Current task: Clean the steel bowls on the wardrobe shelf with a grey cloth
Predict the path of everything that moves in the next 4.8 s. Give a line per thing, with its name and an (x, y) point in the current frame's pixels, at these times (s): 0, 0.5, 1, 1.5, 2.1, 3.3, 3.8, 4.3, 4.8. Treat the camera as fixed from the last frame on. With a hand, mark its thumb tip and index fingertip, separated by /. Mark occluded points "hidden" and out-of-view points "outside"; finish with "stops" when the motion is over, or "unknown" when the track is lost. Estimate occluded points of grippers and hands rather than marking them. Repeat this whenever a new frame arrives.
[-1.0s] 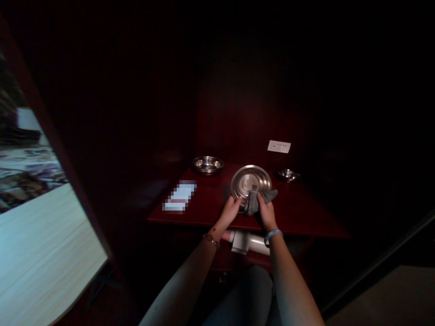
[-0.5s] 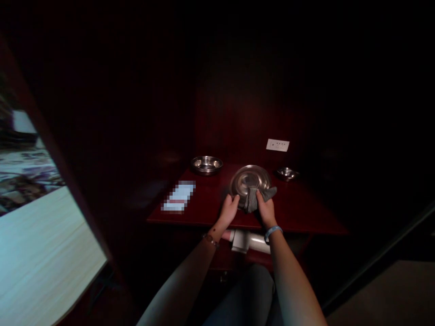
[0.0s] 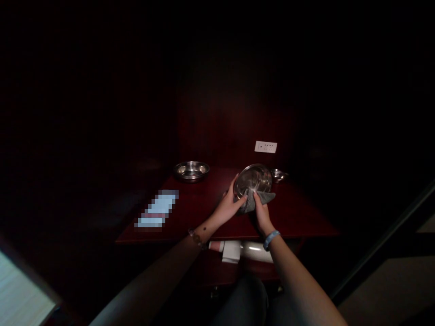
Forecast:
steel bowl: (253, 184) (239, 167) (237, 179) (235, 181) (231, 185) (239, 187) (240, 182) stops
grey cloth: (256, 199) (248, 179) (249, 187) (246, 189) (243, 194) (252, 193) (251, 194) (244, 197) (249, 193)
left hand: (247, 194)/(239, 176) (229, 175)/(230, 172) (224, 180)/(227, 180) (226, 182)/(225, 178) (221, 180)/(223, 183) unknown
right hand: (254, 192)/(251, 189) (247, 176)/(247, 178) (249, 182)/(249, 188) (247, 183)/(244, 190) (242, 189)/(241, 196) (252, 189)/(248, 195) (250, 189)/(247, 195) (242, 193)/(242, 194) (249, 189)/(246, 194)

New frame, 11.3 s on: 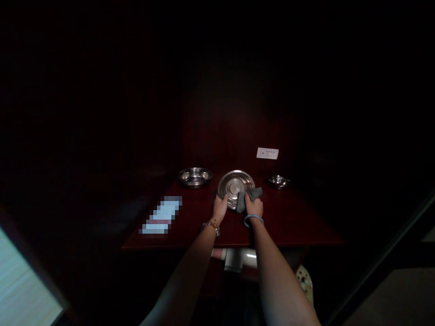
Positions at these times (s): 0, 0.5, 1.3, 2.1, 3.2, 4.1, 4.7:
left hand: (228, 196)/(228, 191) (235, 198)/(234, 195) (232, 198)/(230, 191) (233, 198)/(230, 192) (238, 200)/(236, 192) (233, 198)/(232, 192) (232, 200)/(232, 192)

